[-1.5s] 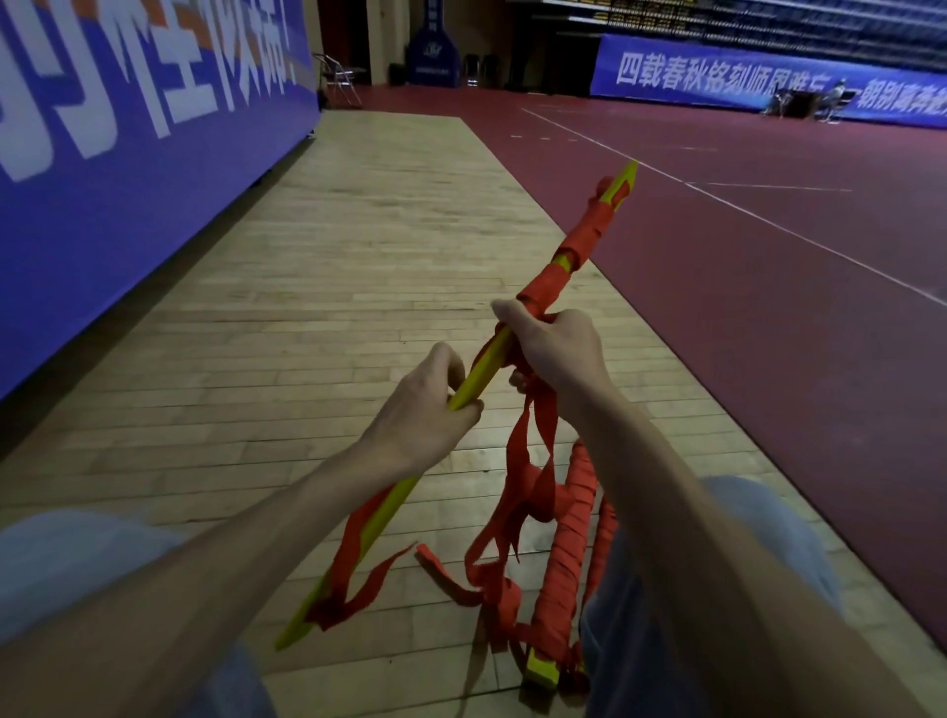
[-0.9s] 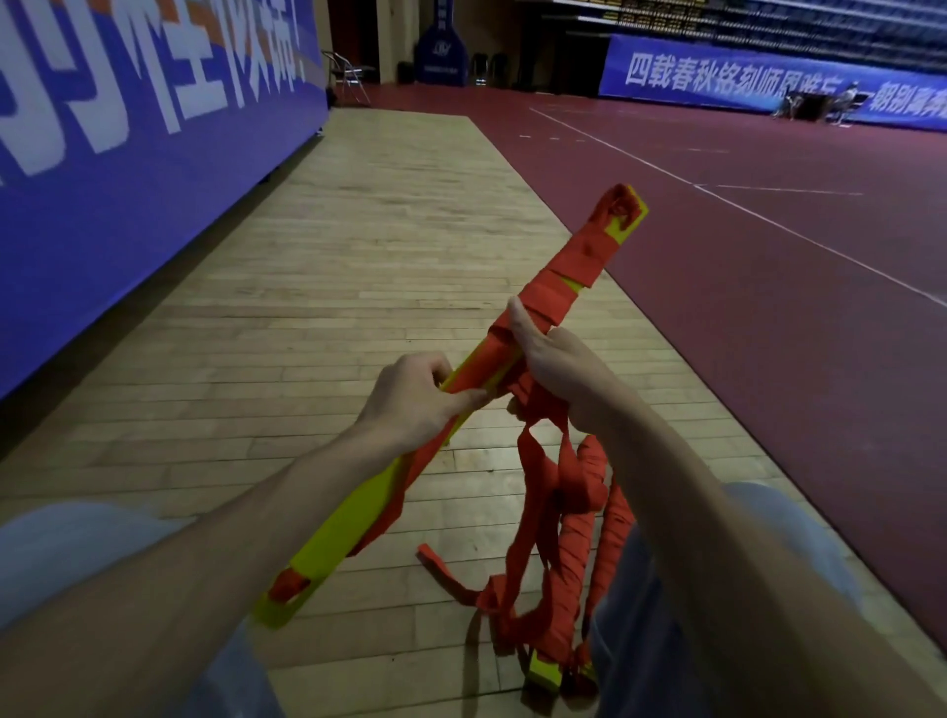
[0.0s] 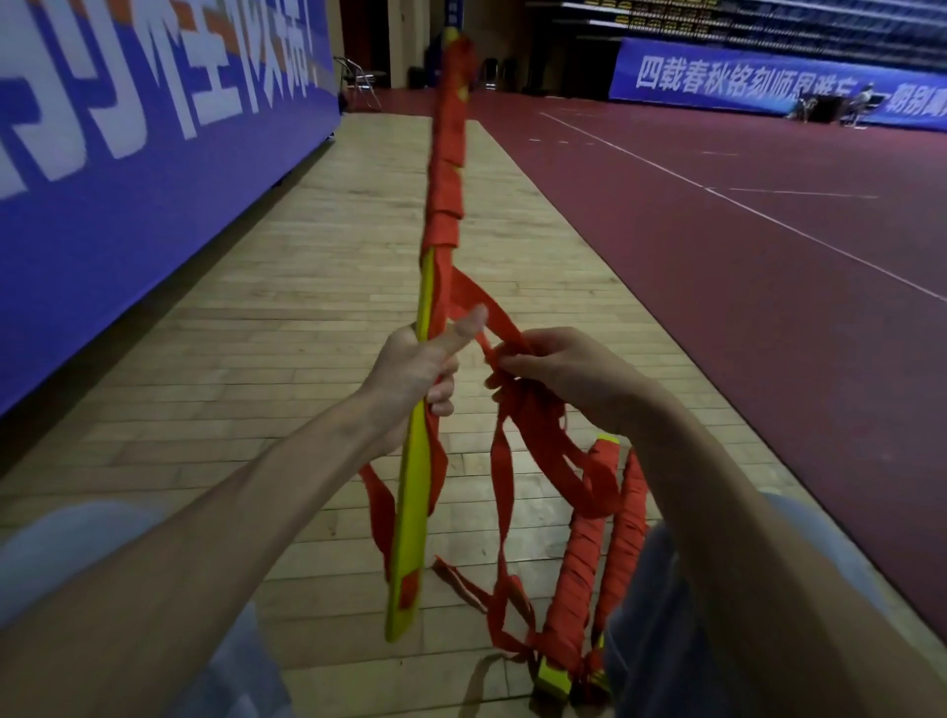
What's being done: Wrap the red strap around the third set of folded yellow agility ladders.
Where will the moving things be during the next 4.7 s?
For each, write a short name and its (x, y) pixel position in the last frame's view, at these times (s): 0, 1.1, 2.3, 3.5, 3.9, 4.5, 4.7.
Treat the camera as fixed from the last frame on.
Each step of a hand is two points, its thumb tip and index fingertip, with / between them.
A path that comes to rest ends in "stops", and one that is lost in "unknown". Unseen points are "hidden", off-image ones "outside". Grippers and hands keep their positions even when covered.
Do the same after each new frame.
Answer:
yellow agility ladder with red strap: (431, 326) (409, 326) (447, 339) (453, 369) (507, 364) (489, 378) (508, 373)
left hand: (488, 309)/(465, 342) (392, 346)/(395, 319) (478, 342)/(471, 373) (478, 389)/(445, 361) (520, 390)/(495, 368) (492, 405)/(478, 378) (526, 380)/(504, 367)
right hand: (503, 358)/(488, 367) (554, 372)/(539, 385) (511, 340)/(488, 345) (472, 357)/(470, 379) (519, 304)/(510, 339) (485, 324)/(489, 382) (505, 308)/(504, 354)

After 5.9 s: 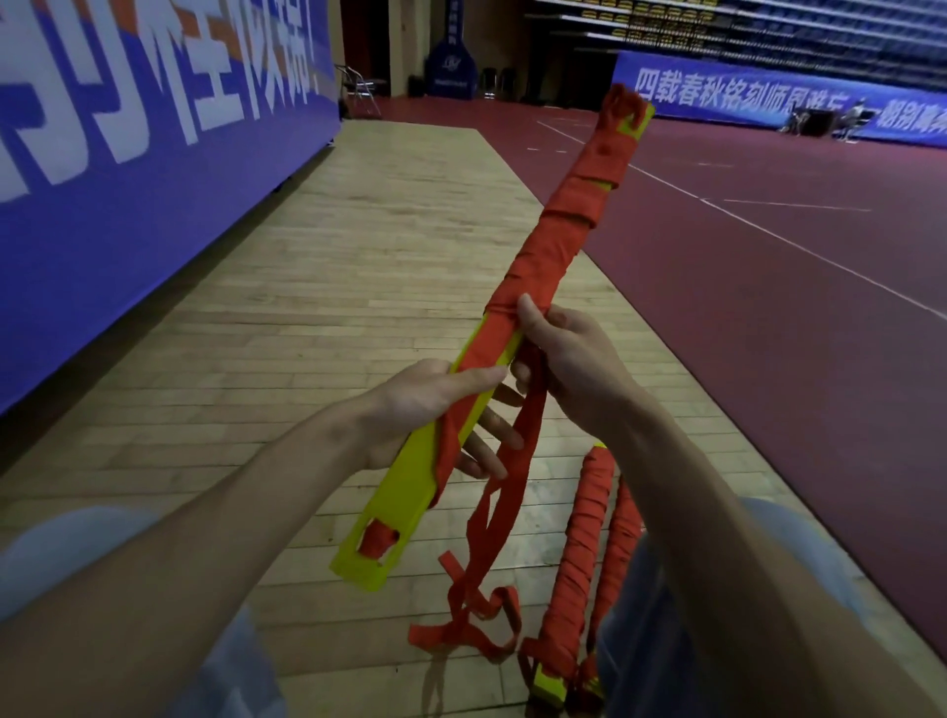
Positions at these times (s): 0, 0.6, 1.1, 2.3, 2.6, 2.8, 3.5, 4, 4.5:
yellow agility ladder with red strap: (503, 323) (516, 347) (526, 286) (509, 288) (530, 320) (509, 315) (551, 299) (527, 298) (500, 322)
left hand: (514, 373)/(517, 408) (500, 372)/(488, 366) (511, 381)/(510, 410) (490, 373)/(485, 387) (514, 383)/(495, 397) (535, 401)/(528, 423) (516, 362)/(505, 375) (496, 377)/(492, 402) (429, 305)/(451, 318)
right hand: (514, 297)/(498, 337) (521, 336)/(511, 361) (525, 304)/(508, 325) (503, 306)/(494, 355) (516, 326)/(514, 363) (511, 324)/(502, 344) (527, 307)/(508, 340) (505, 308)/(502, 360) (481, 356)/(459, 386)

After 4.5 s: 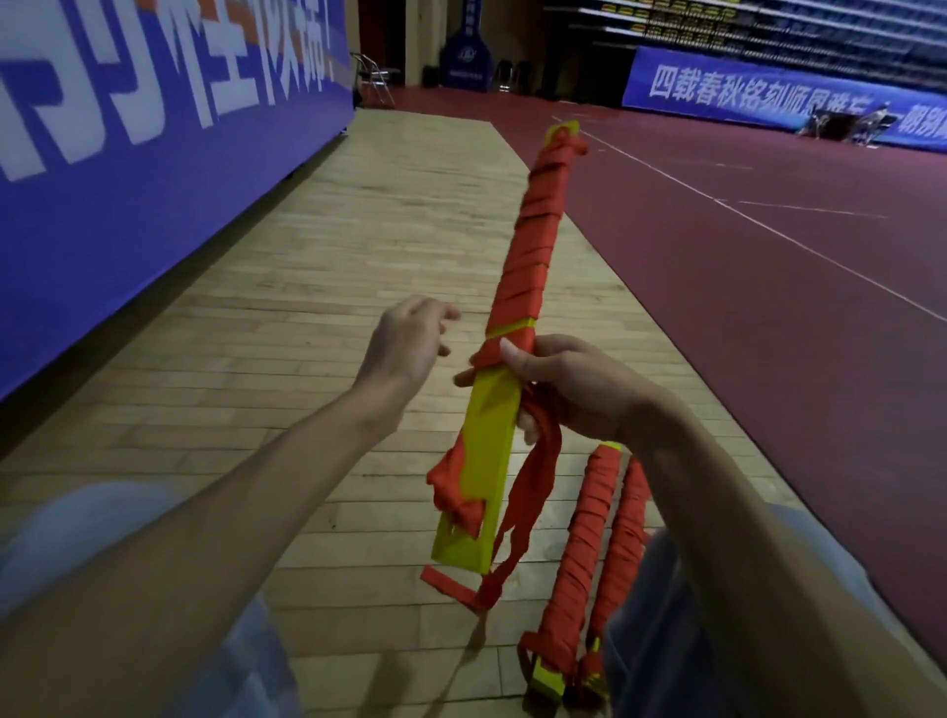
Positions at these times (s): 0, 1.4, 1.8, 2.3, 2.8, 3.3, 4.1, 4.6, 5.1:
yellow agility ladder with red strap: (515, 314) (421, 308) (402, 296) (420, 323) (394, 303) (386, 281) (402, 296) (415, 288) (419, 298)
left hand: (443, 294)/(465, 309) (461, 285)/(448, 273) (420, 266)/(414, 271) (452, 261)/(430, 279) (420, 270)/(392, 261) (387, 260)/(408, 279) (430, 263)/(387, 252) (440, 269)/(446, 254) (475, 280)/(438, 258)
right hand: (495, 347)/(471, 377) (410, 429)/(456, 436) (399, 422)/(448, 443) (418, 415)/(406, 442) (423, 420)/(455, 445) (413, 389)/(450, 423) (398, 422)/(442, 456) (396, 425)/(437, 436) (407, 435)/(428, 453)

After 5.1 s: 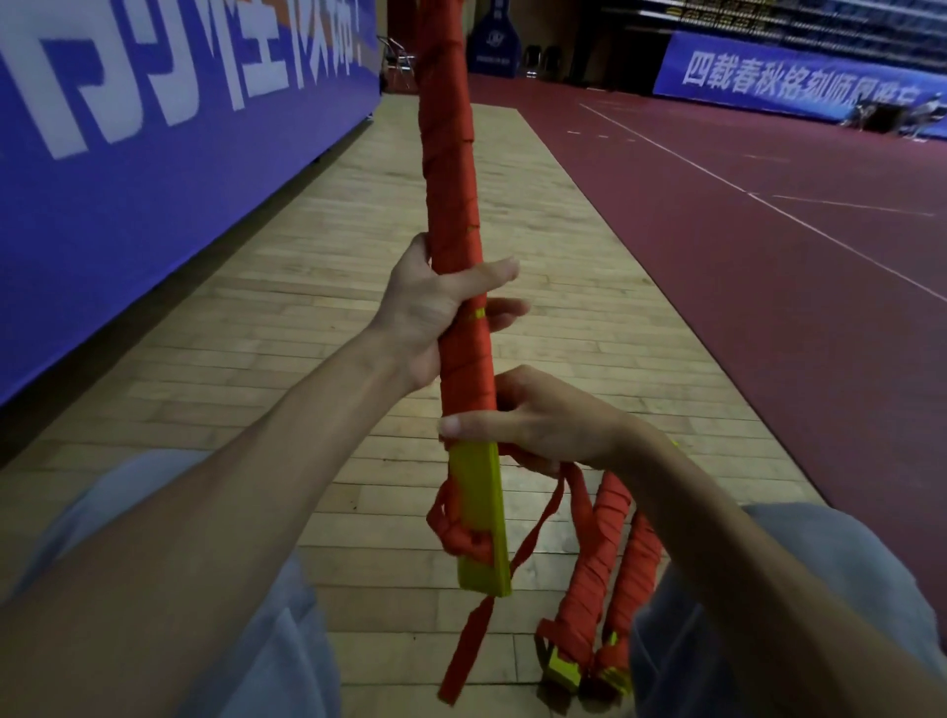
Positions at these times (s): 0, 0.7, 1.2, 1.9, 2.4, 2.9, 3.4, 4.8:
yellow agility ladder with red strap: (460, 281) (456, 279) (446, 280) (436, 277) (424, 298) (442, 274) (460, 271) (421, 272)
left hand: (519, 264)/(479, 241) (453, 225)/(467, 245) (481, 241)/(468, 238) (430, 243)/(451, 263) (450, 254)/(421, 252) (430, 241)/(453, 260) (478, 210)/(474, 239) (412, 235)/(451, 268)
right hand: (445, 418)/(462, 438) (443, 403)/(457, 413) (450, 407)/(475, 442) (450, 424)/(461, 437) (433, 399)/(467, 438) (445, 432)/(472, 428) (443, 443)/(448, 438) (439, 431)/(472, 418)

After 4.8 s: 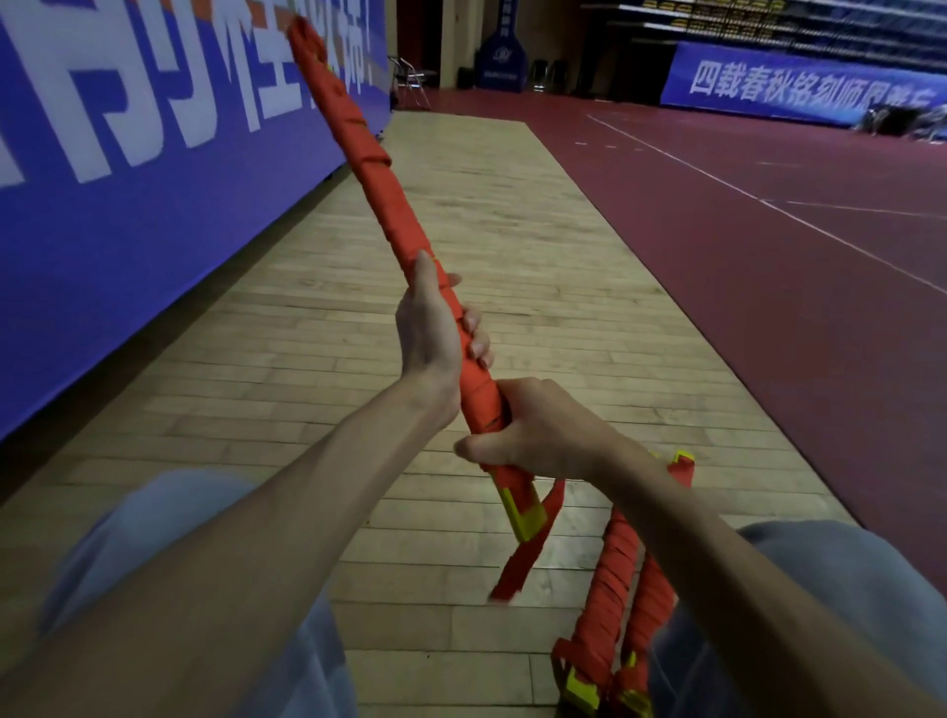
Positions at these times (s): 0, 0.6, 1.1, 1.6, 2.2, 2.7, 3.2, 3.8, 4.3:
yellow agility ladder with red strap: (432, 289) (443, 265) (468, 260) (484, 258) (474, 259) (479, 290) (468, 271) (463, 286) (490, 288)
left hand: (423, 252)/(462, 283) (479, 251)/(453, 259) (452, 243)/(500, 279) (528, 273)/(518, 279) (472, 248)/(498, 266) (508, 289)/(479, 277) (477, 256)/(473, 263) (496, 268)/(463, 266) (535, 300)/(484, 278)
right hand: (451, 447)/(484, 434) (472, 427)/(496, 423) (488, 437)/(502, 426) (496, 447)/(494, 425) (494, 434)/(495, 427) (500, 414)/(506, 429) (492, 422)/(481, 416) (436, 450)/(479, 427) (486, 459)/(503, 426)

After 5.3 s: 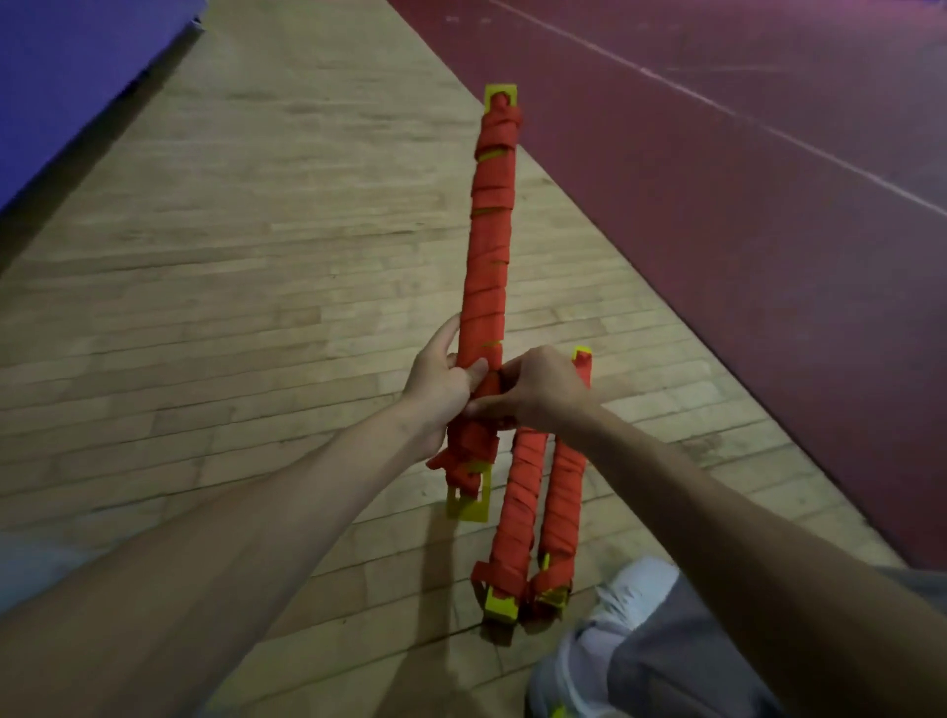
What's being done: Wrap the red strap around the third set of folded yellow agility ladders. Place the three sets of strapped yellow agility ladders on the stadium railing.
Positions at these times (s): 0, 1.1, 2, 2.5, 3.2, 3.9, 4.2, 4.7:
yellow agility ladder with red strap: (484, 303) (539, 454) (510, 449) (351, 310) (216, 225) hidden hidden hidden
strapped yellow agility ladder bundle: (521, 489) (521, 463) (489, 458) (299, 328) (169, 232) hidden hidden hidden
strapped yellow agility ladder bundle: (565, 481) (568, 467) (533, 453) (385, 295) (246, 183) hidden hidden hidden
left hand: (483, 361)/(472, 309) (523, 492)/(502, 469) (519, 451)/(515, 449) (364, 308)/(365, 302) (236, 238)/(224, 223) unknown
right hand: (460, 411)/(485, 409) (552, 453)/(566, 483) (526, 447)/(526, 436) (384, 297)/(379, 269) (240, 198)/(249, 180) unknown

